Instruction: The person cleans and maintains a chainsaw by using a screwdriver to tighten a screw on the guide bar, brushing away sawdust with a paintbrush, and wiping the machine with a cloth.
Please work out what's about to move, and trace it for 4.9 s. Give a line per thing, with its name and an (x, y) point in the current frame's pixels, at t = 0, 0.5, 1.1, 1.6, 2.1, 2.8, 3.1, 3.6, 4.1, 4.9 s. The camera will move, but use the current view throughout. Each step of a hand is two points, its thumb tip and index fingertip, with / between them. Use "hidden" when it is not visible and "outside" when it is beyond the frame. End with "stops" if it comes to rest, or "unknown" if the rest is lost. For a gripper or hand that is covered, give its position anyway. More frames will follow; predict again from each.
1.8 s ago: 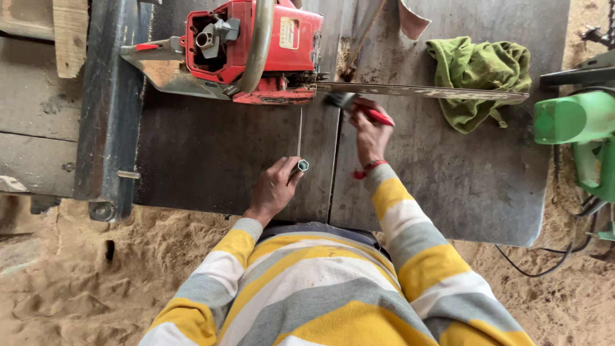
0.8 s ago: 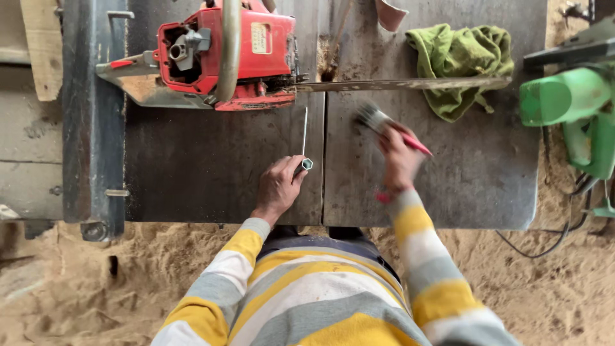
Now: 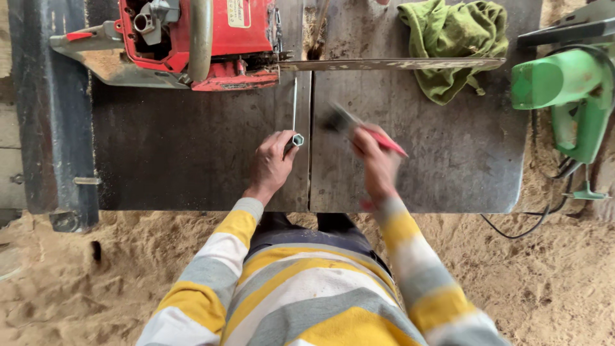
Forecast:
red-handled paintbrush: (365, 132) (433, 170) (438, 185) (446, 187) (528, 182) (376, 118) (391, 54) (373, 42) (303, 97) (308, 123)
silver T-shaped socket wrench screwdriver: (295, 120) (280, 113) (299, 95) (335, 88) (335, 88) (335, 88) (335, 88) (335, 88) (304, 83) (320, 110)
olive green cloth: (454, 44) (454, 44) (454, 44) (454, 44) (576, 78) (552, 84) (541, 94) (383, 106) (448, 59) (483, 146)
left hand: (297, 147)/(294, 135) (285, 141)/(283, 129) (304, 144)/(306, 123) (460, 101)/(437, 59) (438, 129)/(439, 119) (386, 128)/(377, 124) (386, 70)/(388, 53) (370, 54)/(367, 45) (321, 109)/(296, 107) (324, 135)/(308, 129)
right hand: (363, 132)/(360, 127) (432, 165)/(430, 158) (438, 183)/(434, 178) (445, 189)/(444, 183) (534, 185)/(532, 179) (440, 93)/(504, 69) (471, 115)/(494, 102) (320, 147)/(331, 105) (383, 75)/(399, 56) (423, 160)/(432, 148)

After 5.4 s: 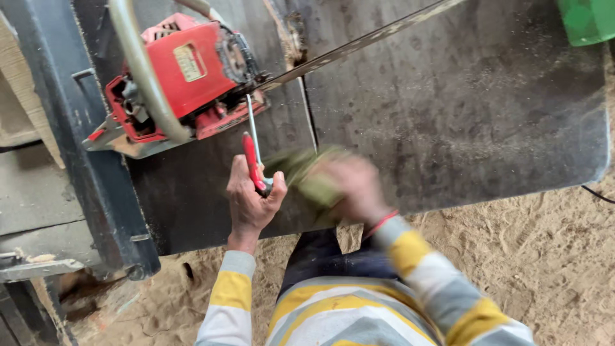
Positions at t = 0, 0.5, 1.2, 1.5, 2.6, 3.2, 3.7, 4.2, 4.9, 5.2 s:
red-handled paintbrush: (256, 173) (271, 166) (412, 122) (550, 58) (540, 68) (605, 5) outside outside outside outside
silver T-shaped socket wrench screwdriver: (255, 139) (269, 131) (406, 94) (401, 86) stops
olive green cloth: (312, 178) (304, 157) (477, 145) stops
green electric saw with cord: (588, 19) (588, 19) (588, 19) (588, 19) hidden outside outside outside outside outside
left hand: (279, 171)/(259, 169) (296, 169)/(275, 171) (433, 131)/(410, 118) (578, 90)/(541, 63) (550, 81)/(532, 73) outside outside unknown
right hand: (333, 204)/(324, 169) (285, 171)/(279, 132) (546, 122)/(595, 102) outside (580, 111)/outside outside unknown

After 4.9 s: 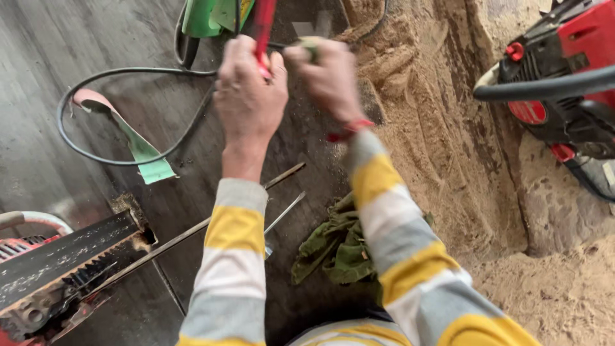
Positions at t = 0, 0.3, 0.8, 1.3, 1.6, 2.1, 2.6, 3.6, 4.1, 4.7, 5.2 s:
red-handled paintbrush: (261, 53) (315, 40) (203, 53) (311, 109) (424, 120) hidden hidden (512, 264) (523, 188) outside (494, 288)
green T-handle hex key: (307, 50) (408, 18) (290, 23) (301, 34) (308, 42) (321, 56) stops
left hand: (275, 53)/(258, 57) (307, 55)/(301, 43) (213, 59)/(202, 52) (305, 69)/(321, 80) (410, 106)/(396, 75) (369, 179)/(352, 159) unknown
right hand: (297, 52)/(297, 57) (389, 14)/(402, 16) (278, 29)/(278, 30) (346, 115)/(340, 81) (415, 121)/(412, 114) (428, 64)/(427, 69) unknown

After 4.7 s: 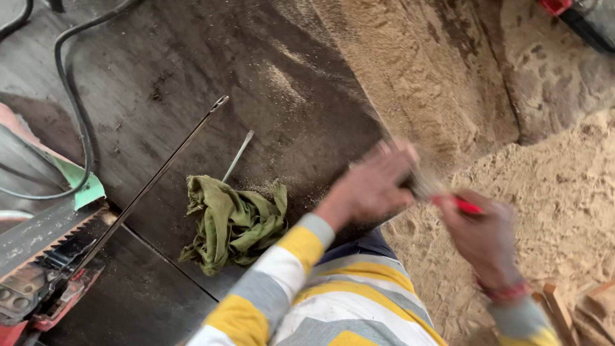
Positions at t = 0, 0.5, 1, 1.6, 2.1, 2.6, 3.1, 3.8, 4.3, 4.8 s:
red-handled paintbrush: (440, 195) (389, 131) outside (347, 38) (427, 101) (494, 175) (509, 215) (454, 141) (432, 178) (386, 77)
left hand: (412, 192)/(415, 151) (295, 84)/(264, 53) (290, 86)/(260, 53) (324, 81)/(314, 40) (327, 78)/(317, 35) (328, 74)/(314, 34) (323, 73)/(308, 33) (354, 129)/(351, 93) (318, 116)/(297, 83) (320, 116)/(299, 82)
right hand: (443, 195)/(443, 196) (385, 127)/(390, 133) outside (346, 31)/(345, 23) (422, 101)/(419, 96) (488, 164)/(489, 165) (513, 192)/(502, 193) (456, 133)/(445, 127) (423, 182)/(418, 180) (382, 80)/(391, 73)

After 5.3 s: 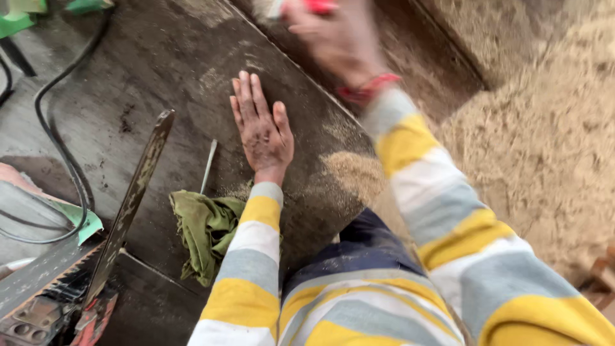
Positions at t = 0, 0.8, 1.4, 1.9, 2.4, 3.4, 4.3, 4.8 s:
red-handled paintbrush: (300, 7) (462, 135) (476, 169) (498, 178) (480, 181) (463, 208) (480, 56) (319, 93)
olive green cloth: (209, 231) (209, 231) (209, 231) (209, 231) (220, 260) (551, 178) (469, 168) (400, 118)
left hand: (276, 101)/(250, 74) (285, 98)/(253, 69) (276, 125)/(267, 111) (287, 106)/(291, 103) (270, 193)/(230, 162) (358, 174)/(331, 127) (441, 117)/(453, 110) (341, 63)/(351, 70)
right hand: (286, 3)/(296, 7) (460, 127)/(452, 128) (467, 158)/(465, 157) (487, 168)/(480, 164) (457, 168)/(453, 170) (432, 213)/(436, 212) (470, 100)/(481, 60) (407, 141)/(397, 116)

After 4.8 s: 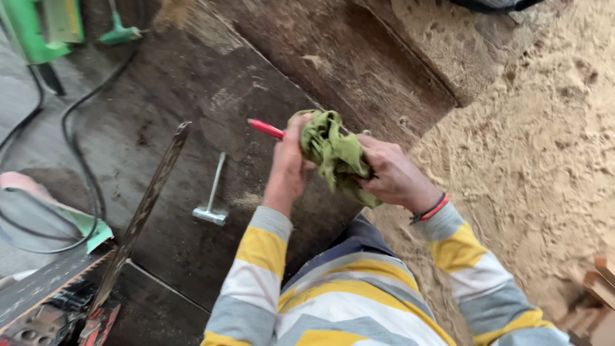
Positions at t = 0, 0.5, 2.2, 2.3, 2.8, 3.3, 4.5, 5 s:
red-handled paintbrush: (286, 136) (273, 122) (263, 135) (269, 133) (302, 115) (330, 127) (231, 174) (209, 201)
silver T-shaped socket wrench screwdriver: (214, 192) (214, 192) (214, 192) (214, 192) (214, 192) (214, 192) (225, 149) (198, 171)
olive green cloth: (334, 154) (354, 64) (271, 8) (290, 23) (482, 144) (558, 109) (283, 127) (156, 48)
left hand: (301, 113)/(314, 117) (237, 106)/(275, 116) (227, 112)/(270, 136) (233, 108)/(275, 133) (310, 110)/(319, 103) (339, 110)/(346, 111) (241, 175)/(218, 169) (218, 189)/(202, 194)
right hand: (359, 175)/(347, 154) (352, 50)/(355, 13) (255, 35)/(240, 31) (296, 63)/(280, 58) (498, 133)/(490, 123) (523, 153)/(514, 153) (277, 183)/(266, 160) (175, 98)/(194, 91)

